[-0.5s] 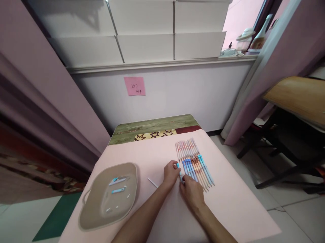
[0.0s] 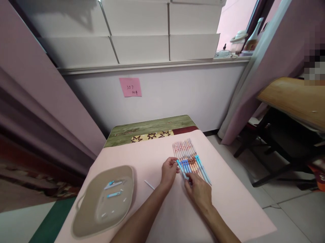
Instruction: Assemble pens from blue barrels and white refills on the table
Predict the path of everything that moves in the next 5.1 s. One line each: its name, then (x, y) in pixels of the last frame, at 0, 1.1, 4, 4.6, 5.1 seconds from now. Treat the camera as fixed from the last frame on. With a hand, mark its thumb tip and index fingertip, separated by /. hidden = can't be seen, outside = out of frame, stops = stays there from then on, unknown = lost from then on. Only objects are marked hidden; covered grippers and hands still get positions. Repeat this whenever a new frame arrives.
light blue assembled pen: (183, 170) (205, 171) (196, 179) stops
pale blue lower pen barrel: (114, 185) (114, 185) (133, 188) (130, 190) (154, 169)
left hand: (178, 163)/(178, 161) (124, 190)/(126, 187) (108, 185)/(110, 181) (94, 187)/(97, 184) (96, 199)/(97, 201)
right hand: (189, 180)/(186, 175) (208, 170)/(208, 169) (123, 205)/(126, 202) (120, 205)/(122, 206) (146, 181)/(148, 178)

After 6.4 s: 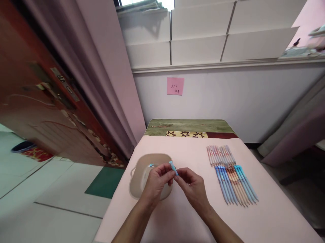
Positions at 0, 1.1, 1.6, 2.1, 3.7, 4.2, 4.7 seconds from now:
bright blue upper pen barrel: (174, 169) (177, 171) (175, 171) (173, 172) (175, 174) (181, 157) (174, 167)
left hand: (175, 171)/(174, 169) (153, 171)/(155, 169) unknown
right hand: (176, 176)/(175, 174) (179, 177)/(178, 179) (176, 178)/(175, 177) (174, 180)/(174, 180) (176, 175)/(172, 174) (183, 162)/(181, 160) (175, 173)/(174, 175)

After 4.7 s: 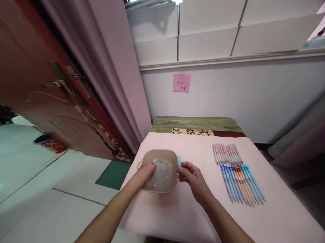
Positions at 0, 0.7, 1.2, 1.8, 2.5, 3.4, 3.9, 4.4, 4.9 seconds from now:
bright blue upper pen barrel: (179, 161) (174, 168) (176, 168) (175, 166) (177, 164) (168, 170) (168, 169) (167, 167) (169, 167)
left hand: (153, 170)/(156, 170) (171, 158)/(170, 159) (175, 162)/(172, 161) (172, 157)/(171, 159) (163, 156)/(161, 153) (163, 159)/(162, 159) (165, 162)/(166, 162) (171, 170)/(170, 166) (171, 170)/(172, 165)
right hand: (180, 167)/(179, 169) (175, 173)/(174, 174) (177, 173)/(175, 172) (177, 172)/(175, 170) (178, 169)/(175, 167) (169, 177)/(168, 175) (169, 176)/(168, 173) (169, 175)/(168, 174) (177, 174)/(173, 162)

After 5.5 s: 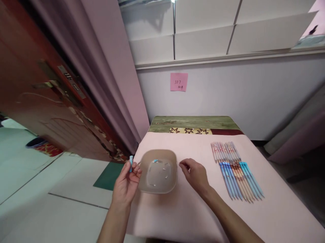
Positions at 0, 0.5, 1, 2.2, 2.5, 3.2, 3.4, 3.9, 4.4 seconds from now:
pale blue lower pen barrel: (195, 174) (195, 174) (195, 174) (195, 174) (194, 169) (173, 179) (168, 181) stops
bright blue upper pen barrel: (131, 163) (128, 164) (128, 165) (155, 164) (156, 164) (166, 169) (164, 170) (166, 170) (168, 170)
white pen refill: hidden hidden hidden (187, 172) (194, 165) (169, 167) (168, 169) (180, 149) (177, 149)
left hand: (131, 164)/(131, 165) (129, 169)/(129, 165) (130, 170)/(129, 165) (154, 167)/(157, 162) (154, 164)/(157, 163) (164, 165)/(168, 167) (163, 166)/(165, 168) (165, 166)/(168, 167) (167, 166)/(171, 166)
right hand: (183, 165)/(181, 167) (156, 165)/(155, 165) (151, 161)/(152, 156) (191, 174)/(192, 174) (199, 169)/(199, 168) (168, 170)/(167, 177) (166, 172)/(165, 179) (179, 148)/(176, 147) (175, 149)/(174, 151)

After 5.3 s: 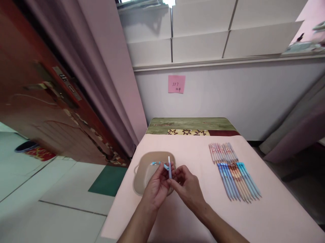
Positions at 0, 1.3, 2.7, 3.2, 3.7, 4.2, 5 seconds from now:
pale blue lower pen barrel: (170, 175) (183, 173) (183, 177) (186, 175) (189, 175) (190, 173) (198, 186)
bright blue upper pen barrel: (166, 167) (166, 165) (170, 166) (178, 164) (180, 164) (179, 165) (185, 175)
small blue pen clicker cap: (153, 163) (153, 163) (153, 163) (154, 161) (155, 159) (173, 160) (180, 170)
left hand: (165, 163)/(169, 163) (168, 163)/(169, 164) (176, 166)/(173, 163) (160, 159)/(160, 159) (158, 160)/(158, 161) (173, 159)/(174, 157) (184, 172)/(182, 167)
right hand: (170, 181)/(175, 177) (187, 178)/(187, 175) (183, 180)/(185, 186) (190, 177)/(187, 181) (192, 177)/(189, 178) (193, 177)/(190, 175) (200, 190)/(196, 187)

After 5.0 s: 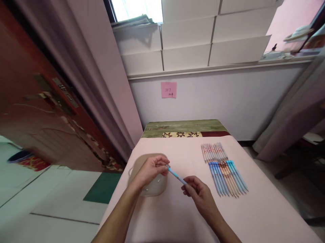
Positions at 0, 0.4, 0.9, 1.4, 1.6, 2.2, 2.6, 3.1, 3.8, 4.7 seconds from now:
pale blue lower pen barrel: (183, 182) (191, 194) (248, 181) (246, 180) stops
bright blue upper pen barrel: (174, 173) (184, 184) (241, 169) (237, 167) stops
small blue pen clicker cap: (169, 169) (180, 176) (239, 162) (234, 160) stops
beige plastic tray: (148, 175) (148, 175) (148, 175) (148, 175) (148, 175) (148, 175) (148, 175) (148, 175) (152, 170) (148, 164)
left hand: (170, 169)/(170, 164) (183, 176)/(180, 169) unknown
right hand: (186, 184)/(184, 183) (193, 198)/(194, 201) (250, 181)/(250, 182) (255, 178)/(250, 177) (259, 180)/(253, 177) (251, 178)/(246, 175) (251, 177)/(247, 173) (250, 177)/(248, 174) (252, 179)/(252, 177) (207, 166)/(209, 159)

